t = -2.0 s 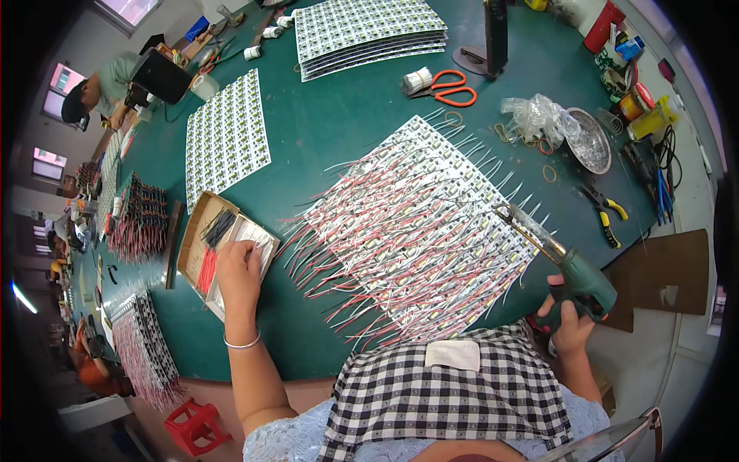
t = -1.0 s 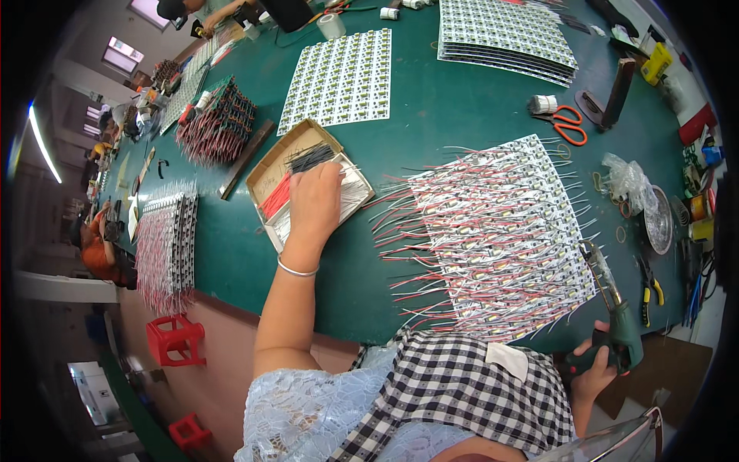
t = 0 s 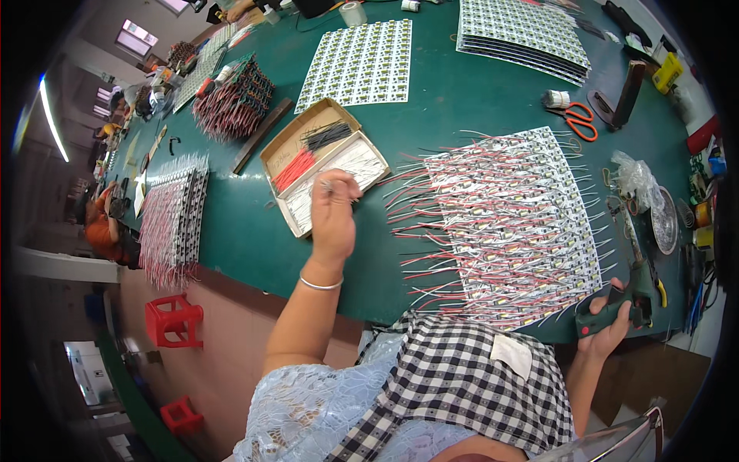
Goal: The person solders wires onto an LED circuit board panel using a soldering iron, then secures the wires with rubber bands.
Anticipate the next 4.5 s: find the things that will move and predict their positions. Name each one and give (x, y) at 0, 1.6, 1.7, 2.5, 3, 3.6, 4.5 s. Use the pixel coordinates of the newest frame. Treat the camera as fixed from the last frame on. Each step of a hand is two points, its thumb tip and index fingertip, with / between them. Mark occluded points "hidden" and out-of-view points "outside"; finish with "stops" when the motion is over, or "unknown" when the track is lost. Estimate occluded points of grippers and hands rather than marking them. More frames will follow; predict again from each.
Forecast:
green soldering gun: (639, 281) (637, 273) (637, 272) (637, 272) (639, 269) (643, 266) (627, 260)
bunch of short white wires: (335, 185) (366, 202) (366, 201) (364, 196) (377, 192) (385, 185) (353, 180)
left hand: (334, 177)/(346, 173) (373, 198)/(381, 205) (373, 198)/(381, 205) (360, 191)/(373, 204) (379, 193)/(391, 190) (380, 183)/(398, 188) (359, 175)/(362, 169)
right hand: (627, 302)/(625, 279) (625, 294)/(625, 274) (625, 293)/(625, 274) (624, 296)/(625, 274) (627, 292)/(627, 271) (633, 284)/(624, 264) (613, 279)/(613, 264)

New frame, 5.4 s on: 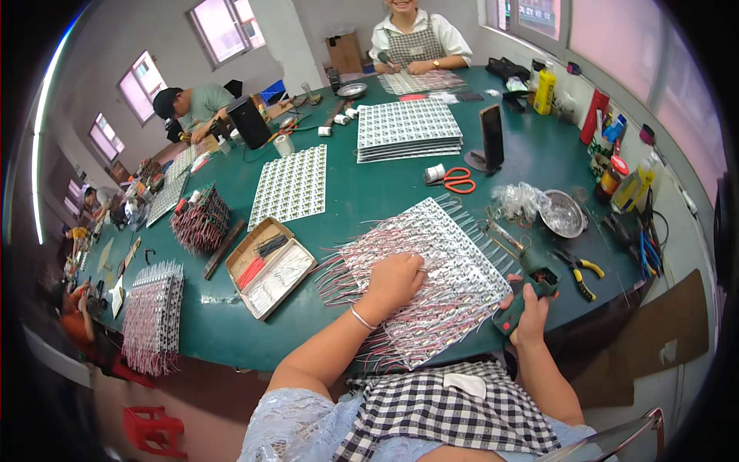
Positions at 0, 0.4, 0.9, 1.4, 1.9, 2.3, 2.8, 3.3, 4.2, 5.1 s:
green soldering gun: (532, 264) (530, 264) (534, 264) (536, 232) (476, 202) (482, 198) (478, 202) (457, 223) (462, 207) (583, 176)
bunch of short white wires: (420, 268) (419, 271) (417, 275) (443, 250) hidden hidden hidden hidden hidden (402, 206)
left hand: (424, 275)/(416, 270) (421, 277)/(412, 273) (418, 280)/(409, 275) (438, 237)/(443, 244) (455, 240)/(458, 250) (459, 255)/(462, 263) (460, 253)/(463, 265) (445, 255)/(450, 267) (451, 251)/(464, 242) (407, 214)/(408, 213)
right hand: (527, 286)/(526, 272) (525, 285)/(524, 273) (525, 284)/(524, 273) (531, 250)/(527, 235) (480, 225)/(474, 213) (488, 223)/(478, 212) (478, 229)/(473, 216) (457, 244)/(457, 231) (464, 230)/(458, 218) unknown

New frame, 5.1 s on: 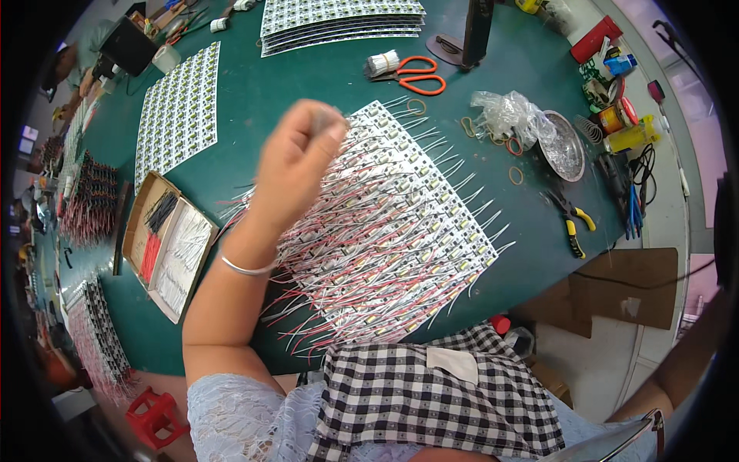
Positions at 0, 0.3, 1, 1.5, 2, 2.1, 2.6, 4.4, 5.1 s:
green soldering gun: (640, 140) (679, 152) (493, 125) (464, 144) (451, 147) (451, 146) (444, 151) (442, 149) (477, 141)
bunch of short white wires: (333, 121) (352, 84) (361, 140) (362, 138) (364, 139) (363, 138) (361, 139) hidden (359, 138)
left hand: (342, 136)/(344, 132) (355, 92)/(353, 88) (338, 142)/(353, 132) stops

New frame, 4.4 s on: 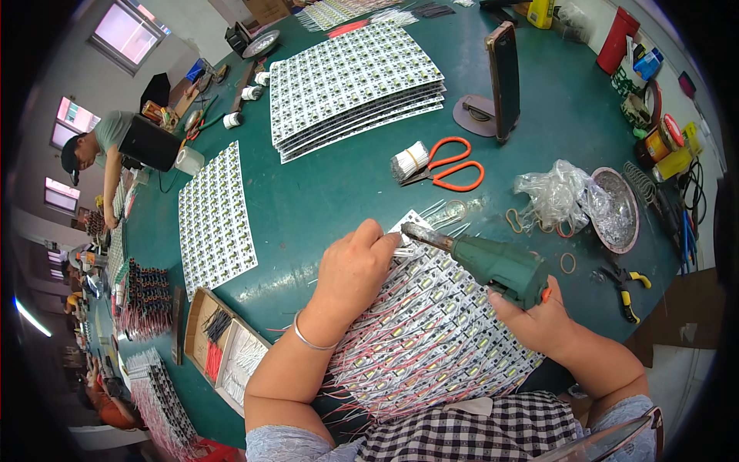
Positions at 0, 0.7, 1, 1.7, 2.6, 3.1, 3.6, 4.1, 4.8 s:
green soldering gun: (487, 260) (524, 248) (533, 251) (509, 277) (518, 268) (533, 263) (543, 283) (523, 290) (517, 293)
bunch of short white wires: hidden (400, 250) (385, 251) (410, 263) (411, 264) (403, 251) (424, 273) stops
right hand: (490, 305)/(487, 277) (522, 291)/(517, 267) (527, 297)/(524, 274) (510, 318)/(507, 295) (510, 313)/(512, 288) (525, 311)/(525, 289) (544, 318)/(539, 290) (518, 330)/(517, 307) (515, 332)/(519, 301)

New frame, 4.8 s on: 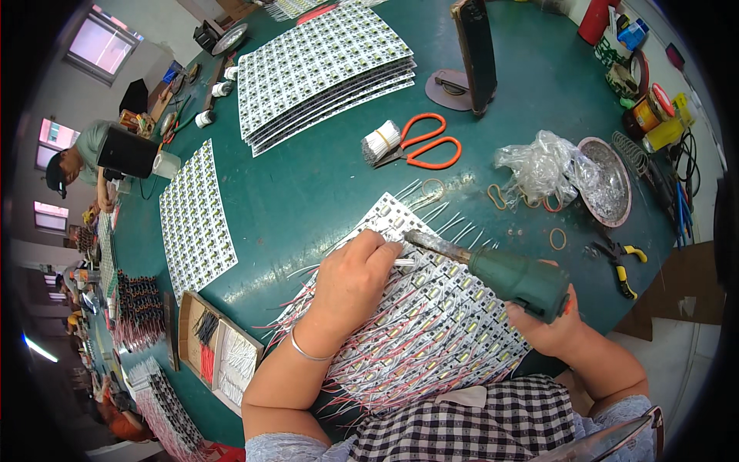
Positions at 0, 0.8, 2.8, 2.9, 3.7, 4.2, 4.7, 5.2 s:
green soldering gun: (505, 274) (545, 265) (563, 290) (558, 294) (526, 310) (545, 308) (583, 304) (574, 313)
bunch of short white wires: (402, 262) (400, 291) (425, 308) (428, 304) (429, 294) (427, 291) (444, 294) (434, 284)
left hand: (381, 266)/(395, 252) (374, 282)/(387, 262) (401, 296)/(417, 273) (409, 295)/(423, 273) (413, 287)/(421, 274) (401, 291)/(420, 274) (418, 300)/(432, 278) (420, 299)/(432, 274)
right hand: (506, 315)/(507, 282) (535, 309)/(536, 286) (548, 333)/(547, 309) (548, 333)/(547, 308) (520, 343)/(523, 322) (534, 346)/(530, 321) (568, 344)/(563, 322) (557, 344)/(553, 318)

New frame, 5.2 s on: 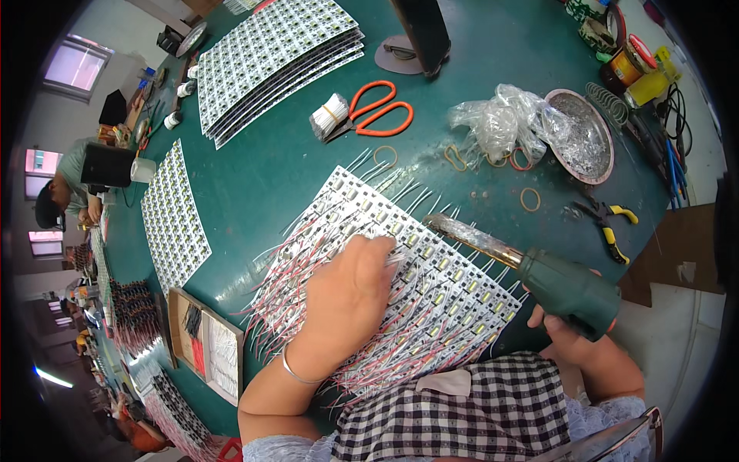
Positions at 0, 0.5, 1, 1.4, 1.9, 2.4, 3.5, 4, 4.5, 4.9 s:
green soldering gun: (555, 282) (536, 292) (532, 292) (522, 296) (513, 299) (550, 305) (527, 309) (545, 305) (562, 307) (559, 320)
bunch of short white wires: (395, 256) (412, 281) (409, 283) (407, 282) (407, 280) (401, 275) (420, 286) (417, 284) (386, 315) (428, 302)
left hand: (383, 273)/(390, 246) (388, 279)/(405, 256) (390, 280)/(402, 260) (381, 280)/(402, 262) (381, 280)/(401, 262) (382, 282)/(398, 267) (399, 284)/(412, 266) (392, 284)/(409, 267) (375, 307)/(390, 286) (409, 300)/(424, 280)
right hand: (538, 317)/(532, 288) (529, 324)/(524, 300) (519, 333)/(519, 301) (516, 329)/(512, 304) (511, 327)/(506, 306) (536, 331)/(528, 309) (520, 338)/(519, 317) (526, 339)/(527, 317) (540, 339)/(539, 324) (541, 344)/(540, 318)

